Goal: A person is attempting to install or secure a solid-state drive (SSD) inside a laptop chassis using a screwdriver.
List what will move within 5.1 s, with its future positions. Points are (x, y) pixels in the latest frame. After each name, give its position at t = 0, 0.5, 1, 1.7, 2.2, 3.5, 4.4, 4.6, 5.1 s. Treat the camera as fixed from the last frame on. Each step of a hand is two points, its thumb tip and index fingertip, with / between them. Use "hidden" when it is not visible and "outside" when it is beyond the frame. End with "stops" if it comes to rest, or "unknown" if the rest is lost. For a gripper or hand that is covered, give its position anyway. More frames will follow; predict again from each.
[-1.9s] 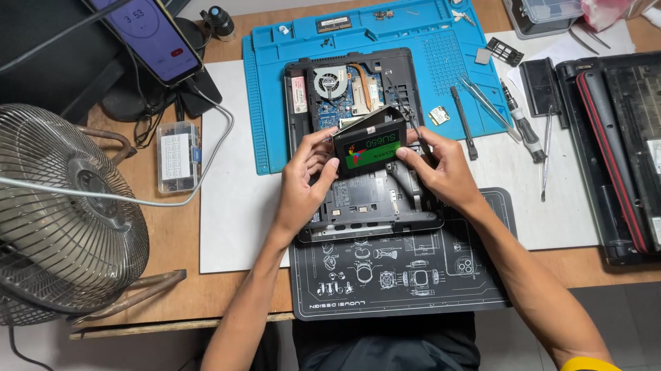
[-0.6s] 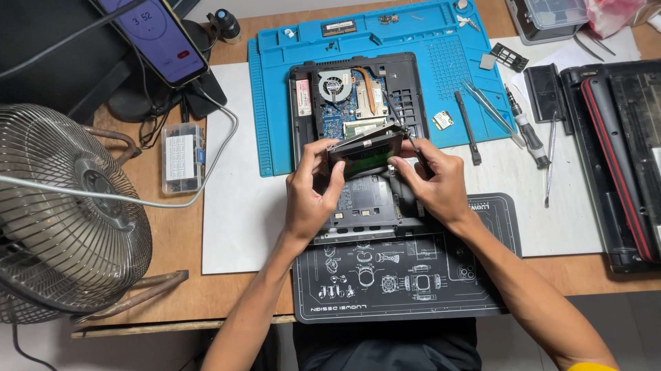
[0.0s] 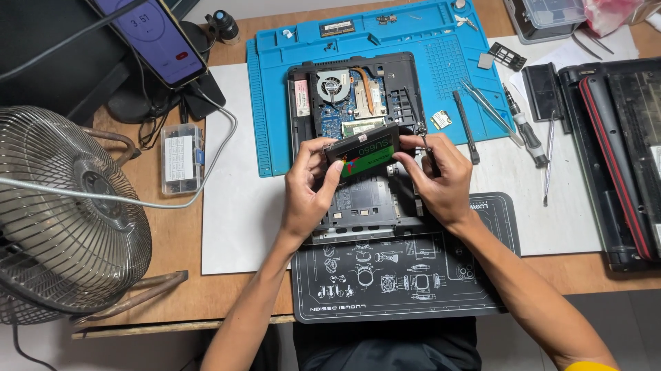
black SSD with green label in bracket: (364, 154) (361, 151) (373, 158) (379, 176) (375, 182) (368, 182) (365, 183) (369, 184) (368, 190)
thin black-handled screwdriver: (424, 142) (437, 138) (434, 133) (429, 123) (419, 134) (409, 141) (403, 142) stops
left hand: (338, 163)/(336, 143) (332, 160)/(329, 140) (350, 176)/(352, 161) (360, 185)/(364, 187) (345, 176)/(352, 170) (348, 172)/(344, 153) (347, 162)/(344, 145) (350, 169)/(349, 144) (354, 175)/(353, 172)
right hand: (401, 152)/(405, 141) (398, 157)/(417, 127) (408, 154)/(406, 148) (409, 155)/(407, 148) (399, 163)/(398, 157) (393, 165)/(392, 164) (389, 162)/(385, 158) (392, 161)/(384, 155) (390, 164)/(383, 161)

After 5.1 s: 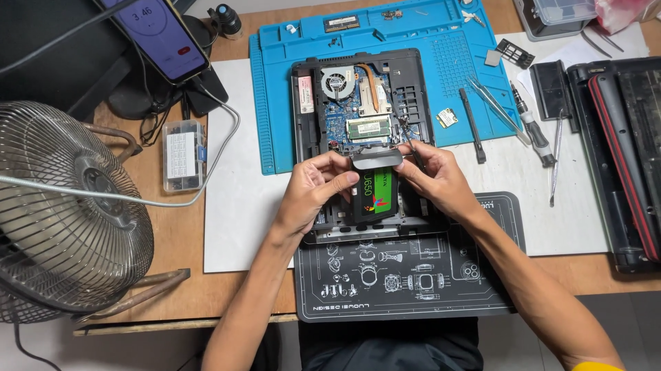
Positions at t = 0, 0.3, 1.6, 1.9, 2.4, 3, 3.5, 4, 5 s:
black SSD with green label in bracket: (374, 189) (375, 190) (386, 188) (382, 197) (377, 189) (371, 174) (372, 175) (372, 174) (370, 186)
thin black-handled screwdriver: (409, 142) (412, 142) (424, 136) (416, 137) (415, 140) stops
left hand: (359, 174)/(358, 171) (362, 175)/(360, 170) (371, 184)/(370, 170) (372, 189)/(377, 174) (351, 176)/(359, 156) (349, 166)/(350, 142) (351, 166)/(352, 143) (356, 165)/(356, 148) (376, 186)/(366, 151)
right hand: (396, 163)/(389, 159) (388, 170)/(390, 140) (397, 158)/(403, 139) (405, 158)/(404, 165) (401, 168)/(398, 162) (399, 169)/(393, 156) (395, 165)/(392, 152) (397, 165)/(398, 135) (398, 171)/(398, 164)

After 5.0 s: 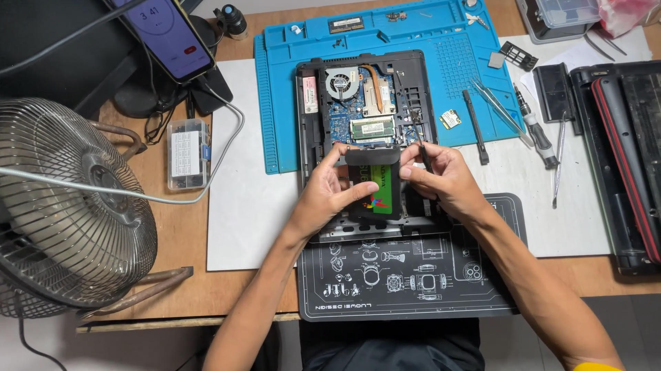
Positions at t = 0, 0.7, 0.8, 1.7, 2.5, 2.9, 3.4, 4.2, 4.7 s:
black SSD with green label in bracket: (374, 185) (364, 178) (365, 177) (376, 147) (371, 156) (363, 148) (349, 142) (348, 162) (348, 161)
thin black-handled screwdriver: (420, 143) (409, 153) (411, 151) (418, 137) (424, 138) (427, 136) (407, 149) (385, 144) (386, 143)
left hand: (381, 185)/(371, 150) (376, 176)/(359, 149) (380, 175)/(363, 142) (359, 139)/(351, 126) (365, 146)/(358, 126) (369, 151)/(362, 137) (345, 133)/(331, 110) (347, 149)/(361, 142) (356, 148)/(358, 141)
right hand: (402, 171)/(401, 165) (389, 185)/(389, 174) (390, 183)/(390, 171) (394, 161)/(396, 149) (394, 158)/(395, 146) (393, 150)/(395, 136) (390, 157)/(390, 140) (398, 153)/(395, 143) (401, 156)/(396, 146)

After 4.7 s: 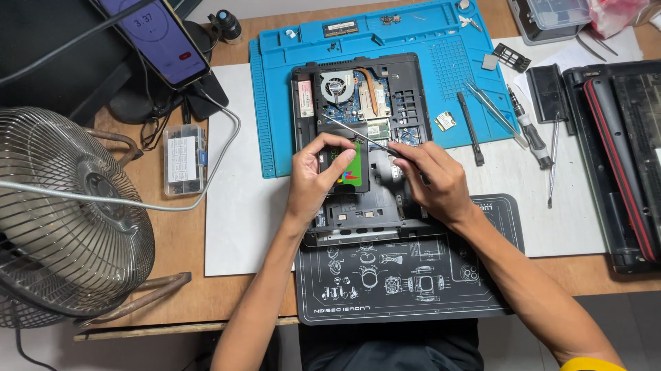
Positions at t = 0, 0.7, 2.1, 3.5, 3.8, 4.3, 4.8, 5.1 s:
black SSD with green label in bracket: (345, 165) (345, 166) (343, 163) (344, 164) (344, 166) (340, 162) (332, 158) (334, 145)
left hand: (352, 152)/(355, 145) (356, 154)/(355, 146) (354, 151)/(352, 147) (356, 153)/(355, 151) (357, 154)/(356, 150) (342, 147)/(343, 148) (327, 142)/(328, 139) (320, 138)/(320, 136)

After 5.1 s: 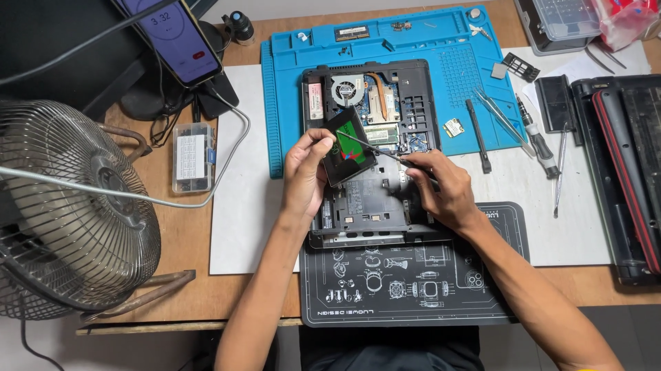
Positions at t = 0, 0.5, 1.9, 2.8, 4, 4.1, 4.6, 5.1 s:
black SSD with green label in bracket: (344, 147) (312, 137) (342, 150) (342, 152) (303, 129) stops
thin black-handled screwdriver: (396, 158) (406, 157) (405, 149) (405, 149) (412, 152) (412, 151) (408, 158) (405, 156)
left hand: (330, 141)/(330, 138) (299, 130)/(300, 129) (337, 142)/(333, 136) (339, 142)/(336, 135) (310, 131)/(291, 109) (310, 131)/(291, 108) (308, 132)/(284, 98) (306, 130)/(282, 99)
right hand: (411, 170)/(406, 160) (419, 168)/(415, 159) (427, 145)/(424, 145) (421, 147)/(420, 142) (420, 149)/(414, 146) (420, 148)/(414, 145) (405, 162)/(407, 145) (413, 157)/(413, 147)

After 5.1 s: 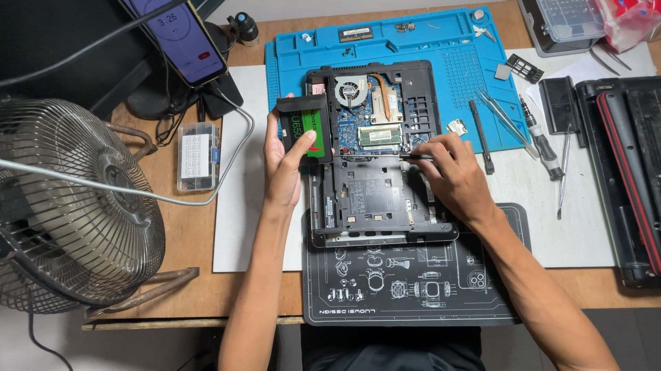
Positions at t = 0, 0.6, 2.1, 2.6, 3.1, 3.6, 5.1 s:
black SSD with green label in bracket: (305, 130) (329, 98) (326, 94) (353, 141) (360, 151) (364, 155) (365, 143)
thin black-handled screwdriver: (407, 156) (425, 135) (426, 132) (426, 140) (421, 146) (435, 143) (424, 145)
left hand: (308, 129)/(285, 98) (331, 105)/(306, 73) (335, 99)/(313, 65) (366, 127)/(367, 107) (375, 136)/(374, 122) (344, 117)/(362, 112) (378, 140)/(385, 141)
right hand: (415, 156)/(415, 147) (434, 140)/(433, 135) (435, 138)/(433, 128) (442, 138)/(441, 132) (444, 139)/(437, 136) (446, 134)/(441, 136) (435, 141)/(431, 142)

